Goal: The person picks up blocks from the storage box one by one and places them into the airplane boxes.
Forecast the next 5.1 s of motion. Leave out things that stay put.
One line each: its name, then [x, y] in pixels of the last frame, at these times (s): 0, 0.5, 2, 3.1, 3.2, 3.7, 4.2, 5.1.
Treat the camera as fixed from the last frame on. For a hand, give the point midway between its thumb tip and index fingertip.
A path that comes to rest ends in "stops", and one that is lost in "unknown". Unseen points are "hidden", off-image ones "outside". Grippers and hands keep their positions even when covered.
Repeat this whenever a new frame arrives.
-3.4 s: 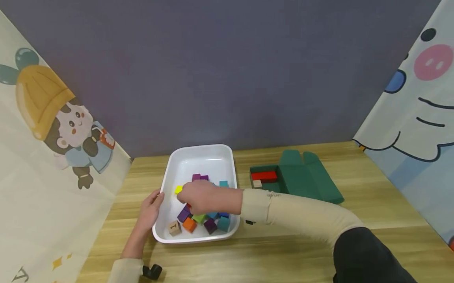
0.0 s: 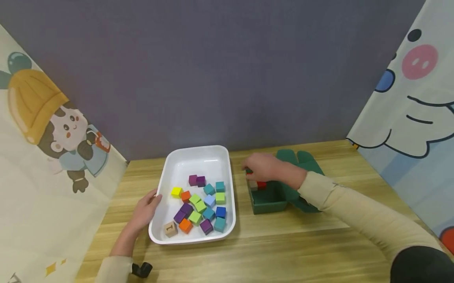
wooden cube with printed mark: [171, 229] [171, 229] [202, 204] [269, 176] [270, 177] [268, 180] stops
right hand: [246, 176] [197, 215] [203, 207] [270, 178] [271, 179] [276, 180] [275, 180] [270, 182]

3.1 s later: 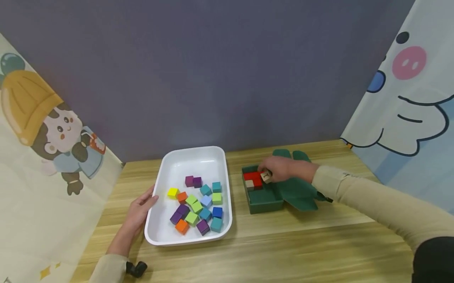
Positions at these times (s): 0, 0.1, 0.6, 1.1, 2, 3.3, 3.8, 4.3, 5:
lime green cube: [192, 200] [192, 200] [192, 200] [192, 200] [192, 200] hidden [186, 197] [229, 181] [253, 186]
right hand: [267, 178] [267, 178] [272, 180] [271, 180] [267, 182] [188, 205] [188, 200] [232, 185] [258, 188]

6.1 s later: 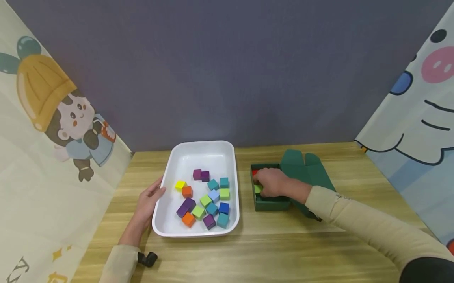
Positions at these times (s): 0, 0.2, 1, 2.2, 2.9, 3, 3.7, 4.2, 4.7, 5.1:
lime green cube: [206, 200] [206, 200] [206, 200] hidden [239, 181] [250, 179] [269, 184] [267, 186] stops
right hand: [261, 191] [261, 190] [218, 197] [196, 206] [240, 185] [251, 182] [270, 187] [267, 189] stops

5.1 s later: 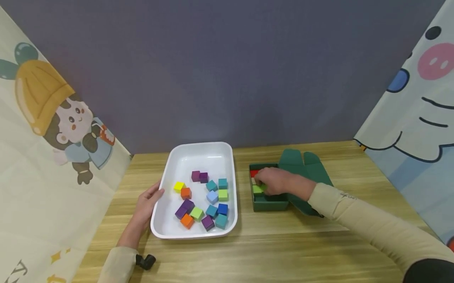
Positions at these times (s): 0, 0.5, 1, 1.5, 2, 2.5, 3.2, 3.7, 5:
lime green cube: [197, 214] [197, 214] [197, 215] [196, 217] [203, 207] [253, 187] [276, 185] [275, 186] [272, 187]
right hand: [263, 192] [224, 204] [192, 223] [191, 222] [204, 211] [253, 192] [276, 189] [277, 189] [271, 194]

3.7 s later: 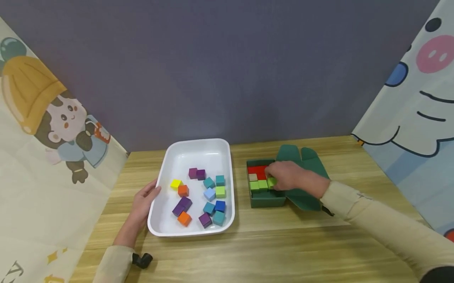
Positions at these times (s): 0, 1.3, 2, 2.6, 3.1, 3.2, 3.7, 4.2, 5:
right hand: [275, 186] [269, 190] [267, 189] [276, 187] [279, 185] [278, 187] [253, 188] [194, 211] [175, 220]

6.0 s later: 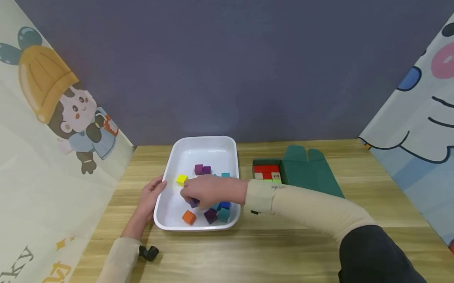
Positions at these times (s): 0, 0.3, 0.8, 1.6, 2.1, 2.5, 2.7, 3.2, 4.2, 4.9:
dark purple cube: [194, 202] [229, 186] [261, 180] [260, 187] [259, 188] [259, 189] [259, 189] [259, 190] hidden hidden
right hand: [196, 208] [230, 191] [262, 184] [259, 188] [259, 190] [259, 191] [259, 192] [260, 192] [218, 194] [178, 185]

